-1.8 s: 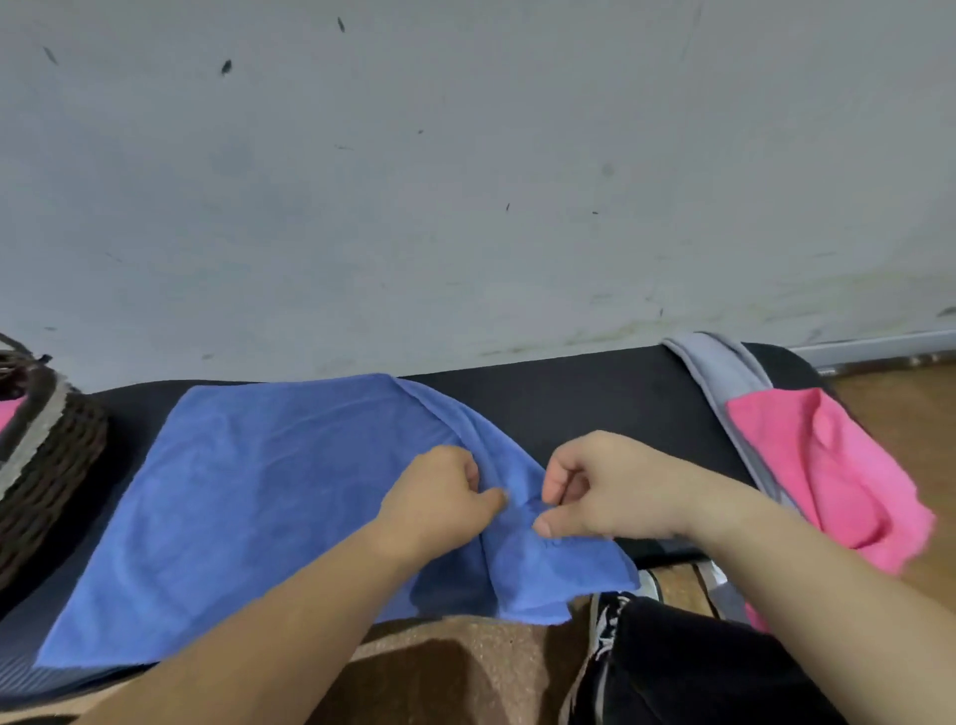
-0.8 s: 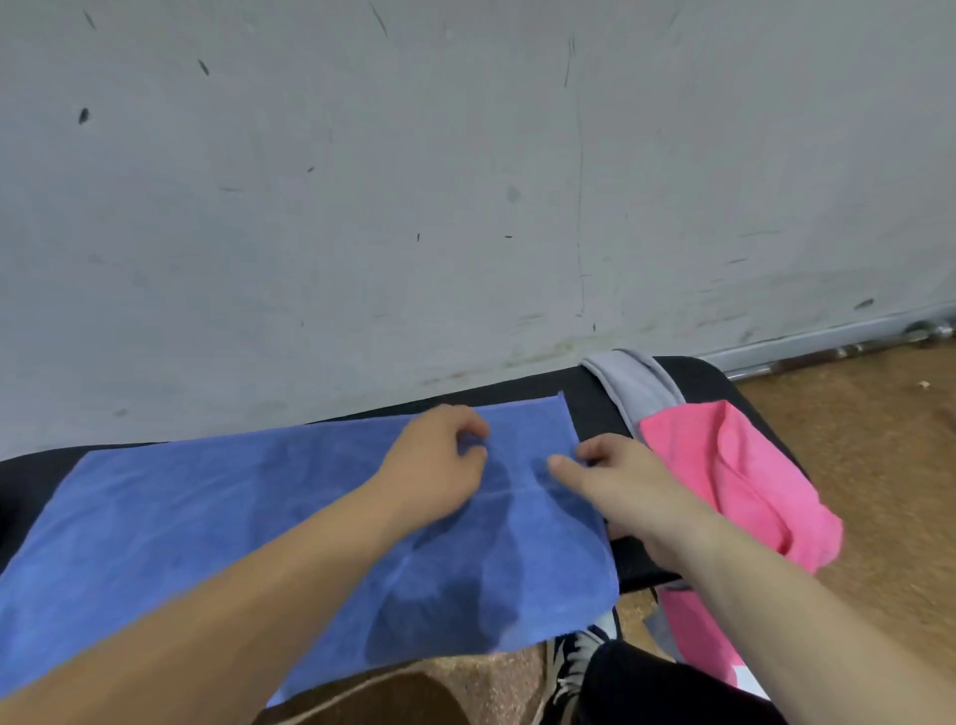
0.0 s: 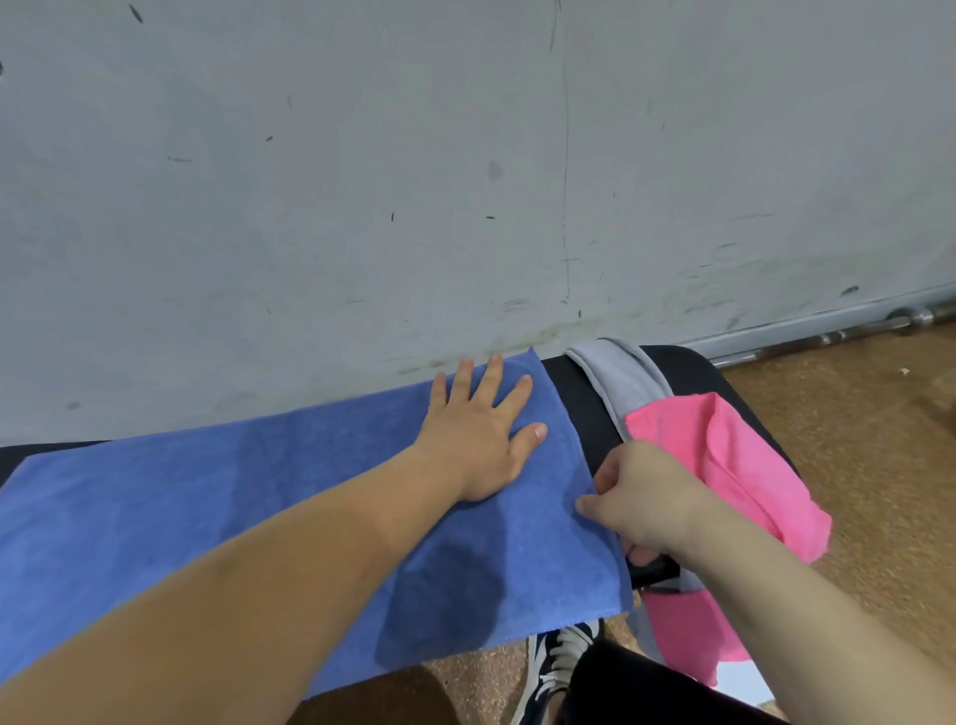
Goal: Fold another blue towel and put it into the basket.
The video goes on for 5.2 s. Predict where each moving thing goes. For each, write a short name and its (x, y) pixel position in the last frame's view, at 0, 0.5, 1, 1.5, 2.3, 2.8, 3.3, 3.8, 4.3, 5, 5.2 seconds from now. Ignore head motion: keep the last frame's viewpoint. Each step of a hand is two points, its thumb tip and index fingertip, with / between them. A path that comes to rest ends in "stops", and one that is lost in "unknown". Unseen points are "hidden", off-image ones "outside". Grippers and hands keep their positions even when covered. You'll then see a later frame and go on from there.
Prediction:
blue towel: (299, 493) (306, 491) (376, 509) (209, 594) (171, 533) (158, 586) (247, 563) (217, 559) (200, 572) (232, 562) (235, 571)
left hand: (540, 429)/(525, 377) (540, 395)/(530, 394) (554, 339)/(547, 351) (199, 392)/(197, 405) (38, 459)/(38, 468) (43, 551)/outside (115, 576)/(91, 600) (59, 640)/(21, 660) (53, 645)/(20, 645) (111, 614)/(138, 550) (95, 625)/(140, 597)
right hand: (587, 501)/(604, 508) (579, 498)/(609, 511) (602, 460)/(632, 489) (147, 568)/(206, 575) outside (177, 594)/(234, 515) (284, 600)/(326, 485) (182, 704)/(188, 556) (190, 707)/(213, 672) (263, 642)/(284, 570) (257, 663)/(299, 608)

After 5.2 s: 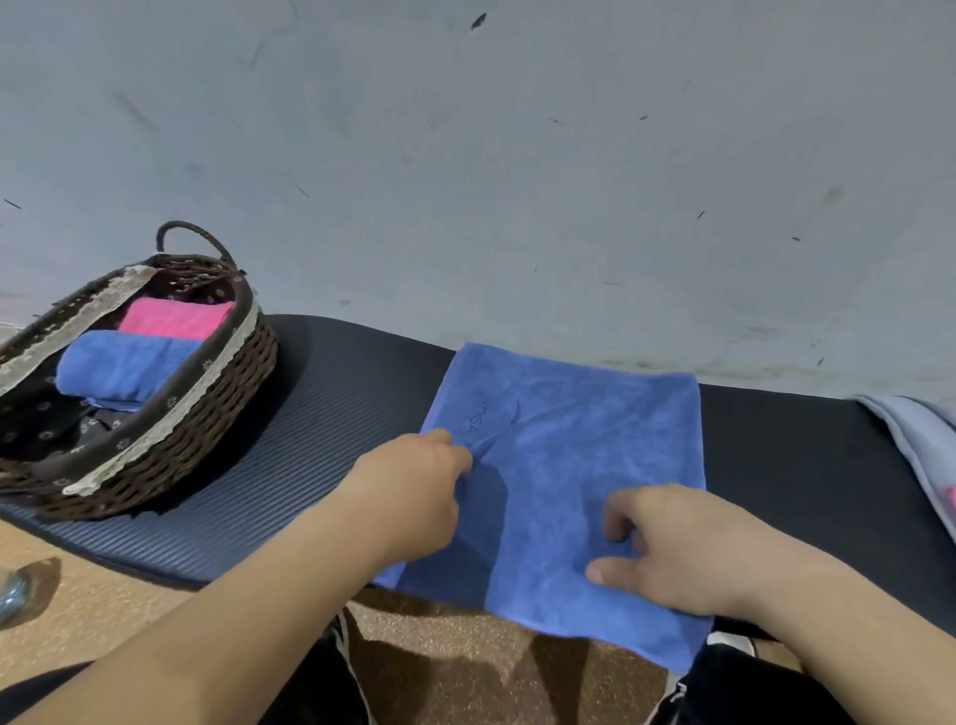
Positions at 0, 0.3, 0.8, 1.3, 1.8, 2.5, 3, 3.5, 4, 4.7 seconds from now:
blue towel: (560, 486) (552, 496) (548, 487) (562, 492) (614, 482) (602, 480) (603, 488) (589, 526) (576, 498) (573, 487)
left hand: (442, 484)/(461, 476) (455, 388)/(452, 398) (455, 352)/(449, 351) (561, 489)/(512, 413) (604, 485)/(580, 415) (552, 545)/(552, 474) (514, 577)/(506, 556) (456, 544)/(457, 550) (462, 414)/(462, 417) (473, 417)/(463, 391)
right hand: (590, 570)/(614, 540) (605, 433)/(614, 402) (609, 442)/(636, 381) (614, 435)/(627, 386) (671, 481)/(736, 525) (617, 546)/(641, 468) (652, 634)/(649, 553) (769, 614)/(780, 627) (724, 437)/(723, 466) (696, 435)/(707, 427)

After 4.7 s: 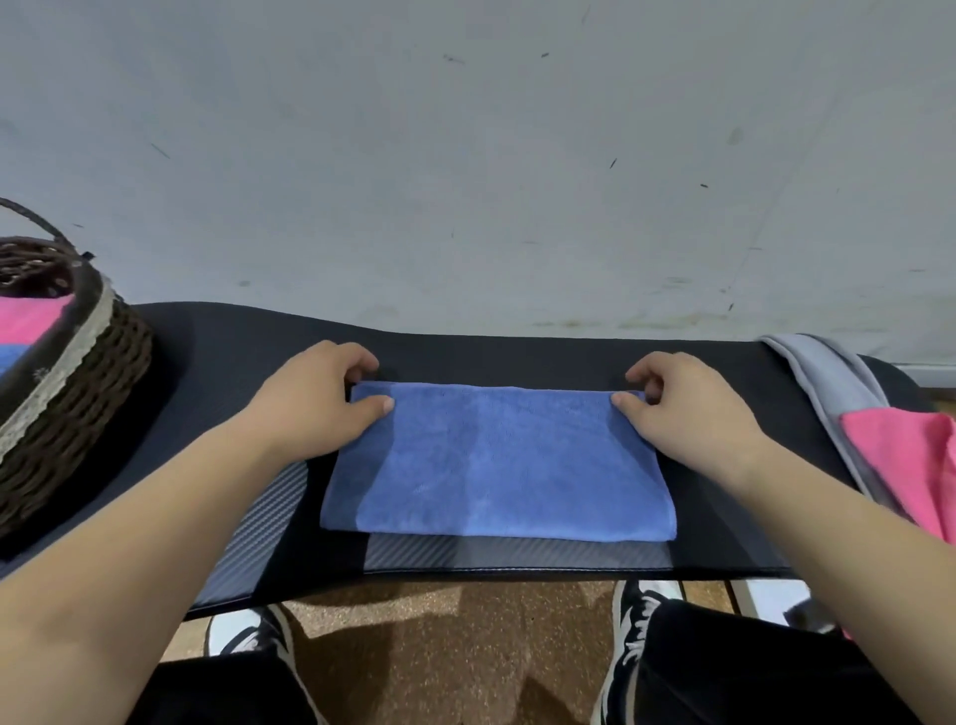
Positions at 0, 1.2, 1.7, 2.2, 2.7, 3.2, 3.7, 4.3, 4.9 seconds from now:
blue towel: (500, 460) (522, 454) (547, 457) (546, 455) (550, 453) (501, 437) (553, 441) (547, 443) (545, 426)
left hand: (388, 399)/(376, 372) (492, 371)/(474, 376) (616, 432)/(594, 406) (576, 459)/(566, 408) (530, 434)/(499, 360) (478, 400)/(460, 375) (572, 415)/(569, 414) (581, 436)/(558, 368) (534, 458)/(549, 409)
right hand: (618, 392)/(628, 383) (594, 402)/(592, 390) (618, 400)/(612, 410) (583, 410)/(614, 429) (594, 412)/(626, 395) (557, 485)/(566, 379) (559, 480)/(556, 411) (585, 400)/(602, 421) (590, 451)/(568, 350)

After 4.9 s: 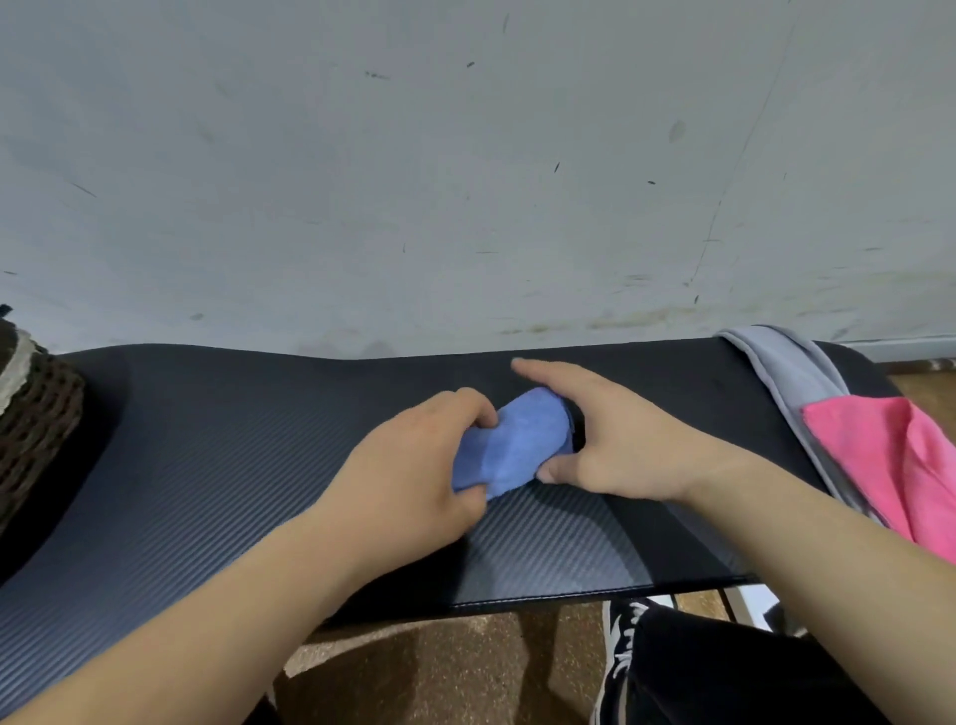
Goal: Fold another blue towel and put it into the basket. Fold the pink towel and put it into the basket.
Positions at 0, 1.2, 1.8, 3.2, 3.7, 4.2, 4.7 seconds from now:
blue towel: (500, 445) outside outside outside stops
pink towel: (893, 468) (893, 468) (893, 468) (893, 468) (893, 468) (877, 549) outside
left hand: (481, 487)/(492, 434) outside outside outside (584, 474)/(592, 379) (768, 530)/(778, 456) (873, 513)/(816, 436)
right hand: (542, 471)/(515, 367) outside outside outside (611, 396)/(615, 425) (903, 462)/(915, 441) outside

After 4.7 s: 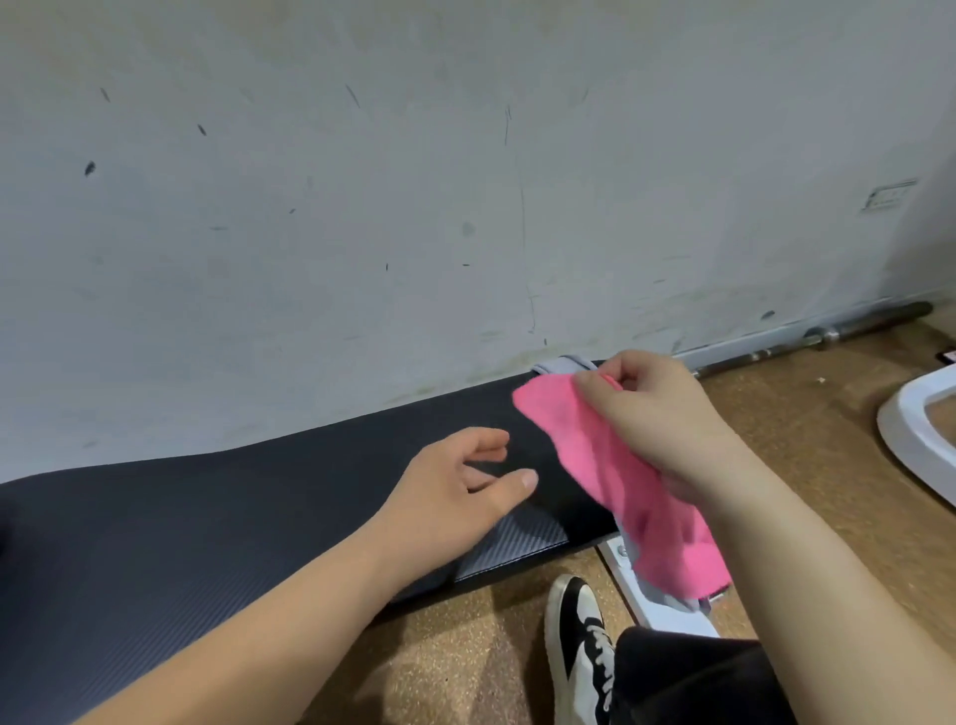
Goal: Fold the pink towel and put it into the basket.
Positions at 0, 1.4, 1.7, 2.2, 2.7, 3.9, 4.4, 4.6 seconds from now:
pink towel: (635, 486) (117, 583) (118, 590) (17, 648) (108, 641) (178, 562) stops
left hand: (531, 471)/(515, 430) (189, 515)/(229, 455) (147, 451)/(154, 461) outside (49, 525)/outside (28, 581)/outside (13, 509)/outside (6, 555)/outside
right hand: (583, 374)/(595, 398) (213, 430)/(213, 447) (252, 474)/(270, 475) (312, 453)/(310, 483) (353, 424)/(356, 442) (206, 559)/(232, 483) (271, 524)/(291, 453) (230, 545)/(225, 474)

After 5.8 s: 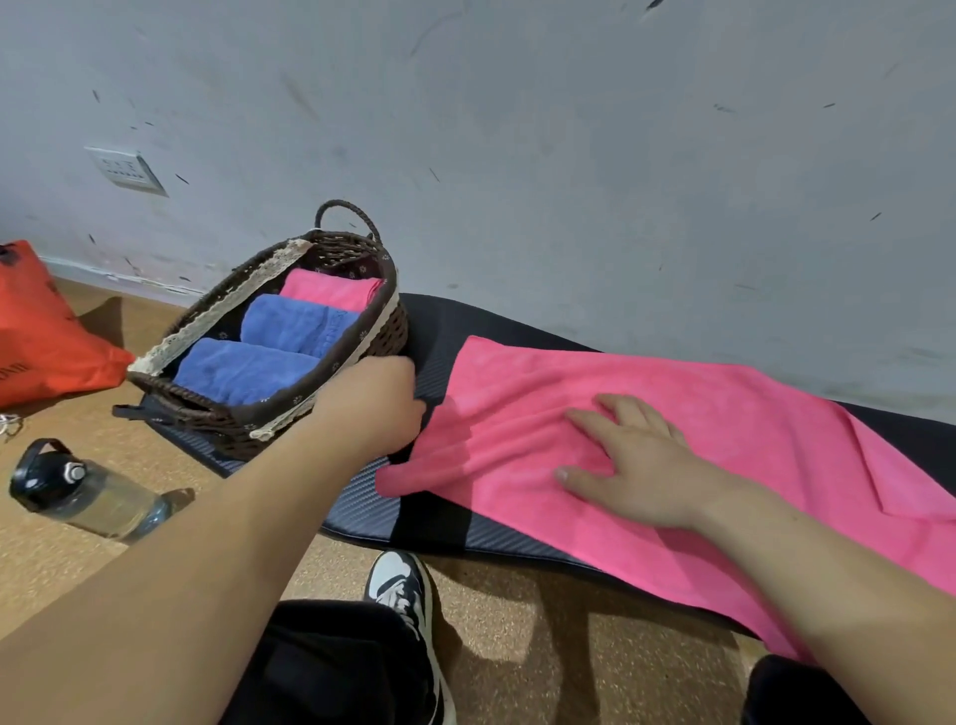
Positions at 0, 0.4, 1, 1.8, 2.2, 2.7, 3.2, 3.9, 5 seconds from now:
pink towel: (687, 478) (685, 476) (661, 483) (662, 464) (752, 494) (745, 468) (803, 493) (853, 543) (658, 454)
left hand: (418, 399)/(405, 396) (537, 360)/(503, 342) (547, 428)/(523, 366) (900, 507)/(878, 477) (931, 410)/(924, 420) outside/(942, 452) outside (932, 364)/(922, 391) (539, 331)/(548, 339)
right hand: (555, 470)/(566, 404) (591, 450)/(616, 385) (603, 468)/(621, 400) (951, 585)/outside outside outside outside outside (543, 410)/(554, 427)

